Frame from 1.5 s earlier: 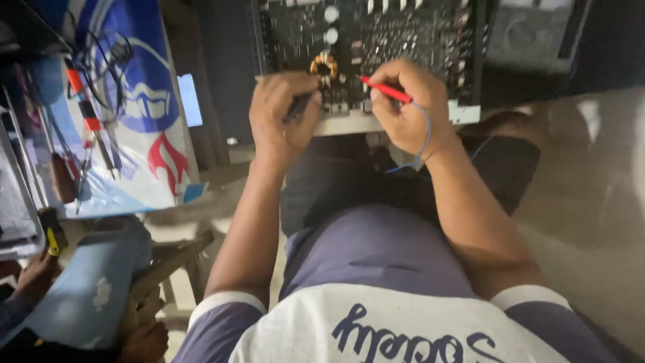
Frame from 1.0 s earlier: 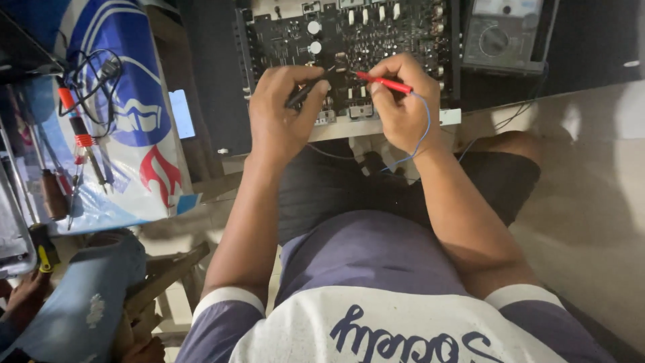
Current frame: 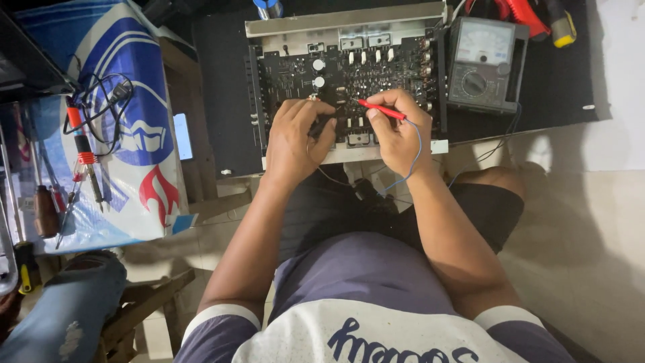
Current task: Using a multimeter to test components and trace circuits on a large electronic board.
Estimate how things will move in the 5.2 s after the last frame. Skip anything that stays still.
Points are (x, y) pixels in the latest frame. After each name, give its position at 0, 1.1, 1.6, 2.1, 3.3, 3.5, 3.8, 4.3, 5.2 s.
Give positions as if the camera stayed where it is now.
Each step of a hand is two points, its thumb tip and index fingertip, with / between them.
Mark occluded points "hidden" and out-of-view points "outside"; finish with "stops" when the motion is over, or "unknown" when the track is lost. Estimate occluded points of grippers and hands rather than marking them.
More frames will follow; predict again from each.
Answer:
red multimeter probe: (383, 110) (426, 100) (417, 115) (414, 128) (395, 130) (395, 130) (403, 126) stops
black multimeter probe: (319, 123) hidden (334, 129) (341, 138) (343, 137) (343, 135) (345, 132) (343, 134) (342, 137)
left hand: (331, 122)/(331, 111) (342, 129)/(345, 108) (350, 130)/(353, 120) (354, 137)/(356, 132) (352, 137)/(355, 131) stops
right hand: (373, 111)/(371, 104) (418, 109)/(420, 92) (402, 114)/(403, 105) (405, 128)/(400, 128) (388, 132)/(382, 130) (390, 131)/(383, 129) (393, 130)/(392, 124) stops

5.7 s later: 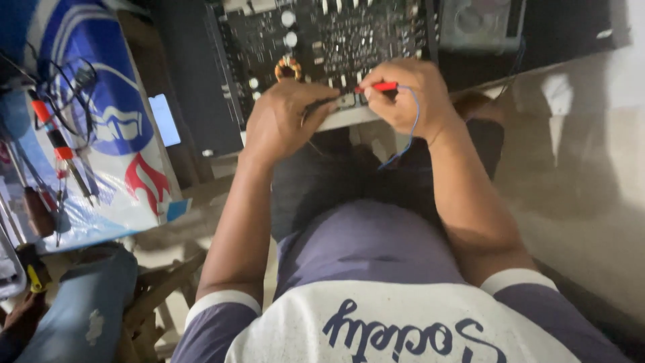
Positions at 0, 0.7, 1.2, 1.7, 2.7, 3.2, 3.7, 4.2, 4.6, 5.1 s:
red multimeter probe: (379, 87) (378, 87) (381, 88) (381, 87) (381, 88) (380, 89) (390, 80) (401, 78) (393, 82) (390, 81)
black multimeter probe: (317, 105) (318, 105) (317, 106) (321, 107) (322, 106) (324, 106) (321, 107) (332, 95) stops
left hand: (335, 104)/(337, 92) (335, 104)/(336, 91) (334, 105)/(335, 91) (336, 107)/(338, 93) (339, 107)/(339, 93) (337, 108)/(339, 94) (338, 109)/(338, 94) (347, 95)/(352, 79) (346, 101)/(348, 91) (347, 101)/(347, 90)
right hand: (370, 88)/(365, 89) (368, 90)/(366, 88) (371, 90)/(368, 89) (372, 91)/(370, 90) (370, 90)/(367, 90) (369, 90)/(367, 91) (380, 80)/(376, 81) (392, 77)/(387, 85) (387, 78)/(379, 88) (383, 80)/(379, 89)

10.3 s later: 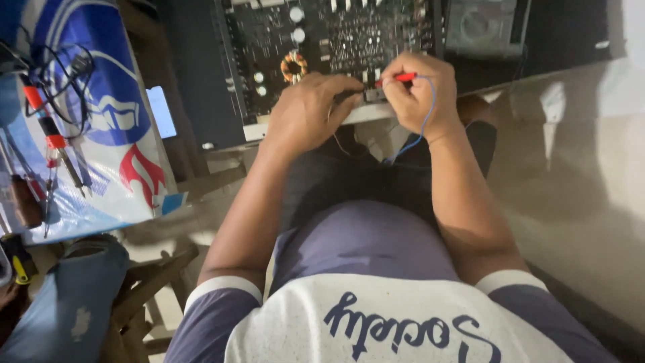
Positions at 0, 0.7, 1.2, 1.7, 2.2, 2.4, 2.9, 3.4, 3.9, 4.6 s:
red multimeter probe: (399, 78) (452, 35) (441, 32) (423, 36) (423, 51) (419, 58) (403, 81) (396, 88) stops
black multimeter probe: (345, 95) (344, 94) (344, 93) (322, 92) (350, 80) (340, 80) (336, 81) (342, 85) stops
left hand: (359, 99)/(359, 87) (357, 97)/(357, 86) (357, 96)/(360, 80) (337, 89)/(341, 71) (369, 79)/(368, 66) (366, 78)/(363, 70) (350, 83)/(350, 84) (353, 89)/(354, 87) (359, 88)/(355, 81) (357, 90)/(354, 86)
right hand: (392, 76)/(385, 85) (448, 38)/(448, 21) (433, 32)/(432, 18) (414, 36)/(410, 25) (415, 43)/(409, 37) (407, 55)/(405, 53) (395, 80)/(390, 81) (389, 86)/(384, 94) (384, 88)/(386, 88) (382, 87)/(383, 88)

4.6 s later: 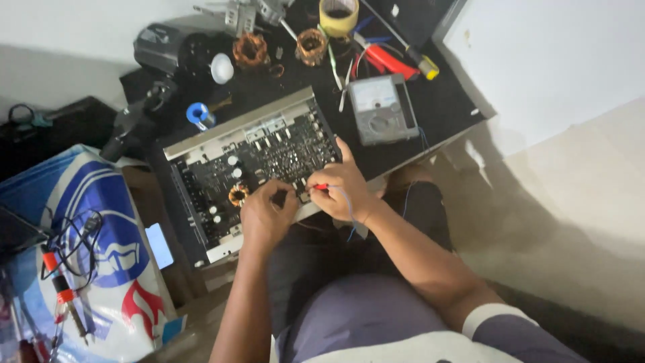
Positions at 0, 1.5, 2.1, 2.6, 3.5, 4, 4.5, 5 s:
red multimeter probe: (319, 187) (315, 187) (315, 186) (323, 174) (320, 179) (317, 177) (322, 192) (320, 192)
left hand: (294, 196)/(292, 193) (293, 194)/(293, 193) (293, 194)/(292, 192) (288, 198)/(284, 194) (281, 204)/(280, 204) (282, 201)/(279, 196) (285, 203)/(288, 202) (288, 204)/(289, 202)
right hand: (311, 189)/(312, 189) (309, 192)/(311, 190) (308, 192)/(310, 189) (314, 174)/(313, 172) (315, 181)/(315, 182) (313, 181)/(310, 181) (314, 194)/(315, 196) (315, 192)/(316, 196)

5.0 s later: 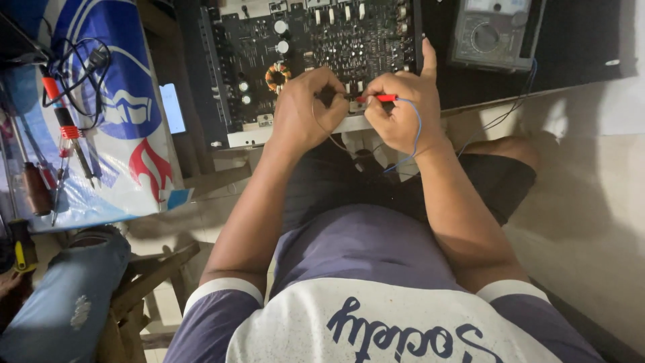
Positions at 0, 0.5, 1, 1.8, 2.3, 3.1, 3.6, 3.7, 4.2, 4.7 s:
red multimeter probe: (379, 98) (380, 98) (380, 97) (380, 99) (386, 96) (384, 97) (382, 96) (381, 96) (383, 96) (419, 70)
black multimeter probe: (328, 96) (328, 96) (329, 99) (328, 99) (330, 97) (331, 97) (330, 98) (329, 98) (330, 98) (345, 102)
left hand: (337, 101)/(338, 99) (339, 101)/(341, 99) (344, 102)/(345, 94) (338, 100)/(341, 97) (341, 98)/(344, 96) (342, 99)/(345, 97) (347, 100)/(348, 94) (347, 101)/(348, 95) (345, 98)/(346, 93) (357, 103)/(361, 92)
right hand: (372, 97)/(372, 102) (373, 96)/(374, 102) (370, 98)/(370, 96) (372, 99)/(369, 98) (377, 93)/(377, 101) (377, 93)/(375, 101) (372, 96)/(373, 95) (372, 97)/(374, 95) (372, 96)/(374, 96) (409, 71)/(405, 64)

